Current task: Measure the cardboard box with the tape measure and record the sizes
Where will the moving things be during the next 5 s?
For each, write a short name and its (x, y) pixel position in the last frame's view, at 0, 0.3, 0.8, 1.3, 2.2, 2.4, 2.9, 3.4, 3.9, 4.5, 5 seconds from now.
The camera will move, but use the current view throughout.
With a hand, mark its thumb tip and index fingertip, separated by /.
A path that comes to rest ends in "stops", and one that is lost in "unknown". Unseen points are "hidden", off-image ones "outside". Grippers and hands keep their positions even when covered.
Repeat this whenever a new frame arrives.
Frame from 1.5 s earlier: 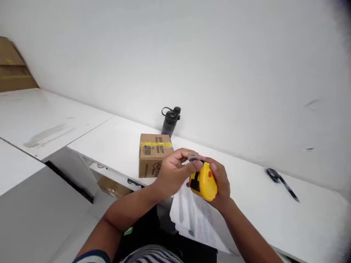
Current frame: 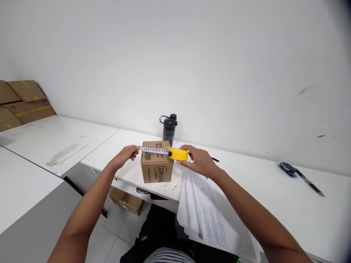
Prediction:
yellow tape measure: (179, 154) (163, 183) (164, 163) (183, 160) (152, 150) (159, 151) (183, 155) (184, 156) stops
small cardboard box with yellow tape: (157, 162) (157, 162) (157, 162) (158, 159) (155, 172) (158, 163) stops
left hand: (140, 146)/(136, 153) (156, 134)/(152, 139) (161, 137)/(159, 141) (173, 150)/(173, 149) (140, 149)/(144, 157) (144, 147)/(142, 157) (144, 152)/(141, 159) (145, 152)/(145, 160) (145, 152)/(144, 160) (146, 151)/(145, 158) (145, 150)/(146, 157)
right hand: (178, 162)/(179, 149) (155, 191)/(162, 162) (153, 170)/(164, 152) (177, 168)/(183, 153) (149, 158)/(155, 148) (156, 159)/(162, 147) (182, 161)/(184, 152) (183, 162)/(184, 152) (185, 164)/(186, 154) stops

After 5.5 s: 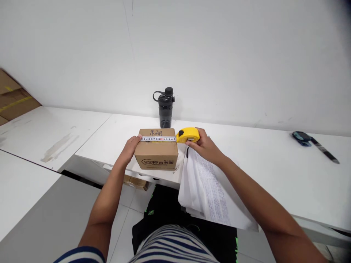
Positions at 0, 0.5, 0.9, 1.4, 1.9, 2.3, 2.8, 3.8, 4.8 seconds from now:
yellow tape measure: (189, 135) (196, 154) (203, 176) (203, 140) (201, 143) (201, 143) (201, 142) (200, 141) (204, 142)
red and black pen: (208, 143) (208, 143) (208, 143) (208, 142) (216, 136) (228, 150) (227, 150) (233, 151) (239, 148)
left hand: (141, 135)/(141, 143) (139, 146)/(135, 154) (199, 181)/(201, 162) (210, 144)/(201, 134) (203, 146)/(203, 139) (202, 143)/(203, 135) (203, 143)/(205, 136) (204, 146)/(207, 139) unknown
right hand: (186, 142)/(190, 131) (195, 156)/(196, 149) (201, 176)/(201, 167) (212, 143)/(209, 138) (218, 139)/(214, 140) (221, 140)/(215, 143) (214, 146)/(216, 154) (219, 145)/(218, 152) (224, 141)/(223, 149)

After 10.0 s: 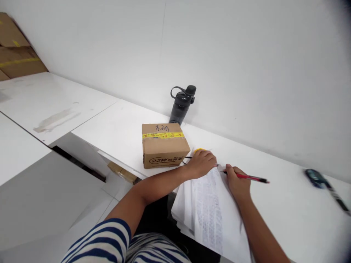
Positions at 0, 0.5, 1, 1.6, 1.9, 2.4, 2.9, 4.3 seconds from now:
yellow tape measure: (200, 153) (226, 154) (179, 139) (195, 133) (201, 155) (170, 156) (201, 164) (201, 156)
red and black pen: (245, 177) (222, 161) (205, 150) (205, 150) (205, 150) (205, 150) (205, 150) (249, 170)
left hand: (217, 166)/(214, 163) (216, 149)/(220, 147) (141, 143)/(138, 151) (146, 139)/(141, 146) (143, 110)/(141, 118) (167, 122)/(158, 130) (192, 141)/(178, 142) (206, 163)/(204, 147)
right hand: (226, 165)/(223, 172) (230, 163)/(217, 145) (181, 146)/(179, 126) (193, 138)/(194, 123) (193, 163)/(200, 144) (168, 160)/(168, 143) (194, 165)/(214, 152) (238, 155)/(224, 161)

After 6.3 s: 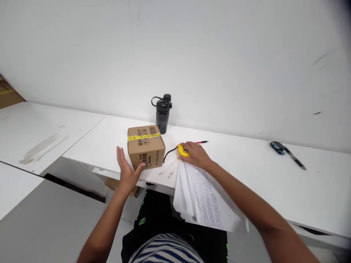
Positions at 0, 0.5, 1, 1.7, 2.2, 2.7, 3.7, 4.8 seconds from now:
yellow tape measure: (183, 151) (189, 153) (185, 153) (174, 137) (154, 156) (181, 168) (197, 149) (190, 143)
small cardboard box with yellow tape: (146, 147) (144, 148) (144, 148) (144, 148) (135, 154) (138, 144) stops
red and black pen: (200, 142) (200, 142) (200, 142) (200, 142) (200, 142) (200, 142) (199, 132) (224, 157)
left hand: (141, 164)/(122, 150) (179, 163)/(173, 152) (172, 156)/(160, 163) (116, 121)/(111, 130) (133, 137)/(128, 139) (141, 157)/(141, 147) (202, 155)/(196, 146) (195, 145)/(187, 140)
right hand: (179, 157)/(180, 146) (212, 142)/(182, 145) (186, 167)/(185, 140) (171, 138)/(181, 138) (147, 163)/(155, 146) (174, 178)/(181, 161) (208, 138)/(208, 138) (207, 155)/(213, 162)

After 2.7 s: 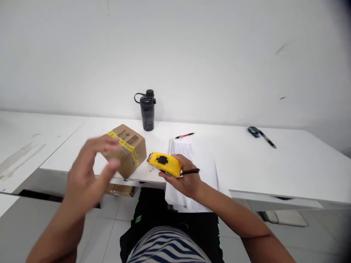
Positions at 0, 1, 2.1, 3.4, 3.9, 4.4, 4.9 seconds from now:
yellow tape measure: (166, 164) (183, 142) (176, 137) stops
red and black pen: (185, 135) (184, 125) (207, 147) (212, 145) stops
left hand: (120, 159)/(118, 148) (188, 147)/(183, 139) (181, 138)/(173, 134) unknown
right hand: (160, 174)/(166, 156) (193, 130)/(193, 130) (193, 146)/(199, 153) (196, 144)/(201, 151) stops

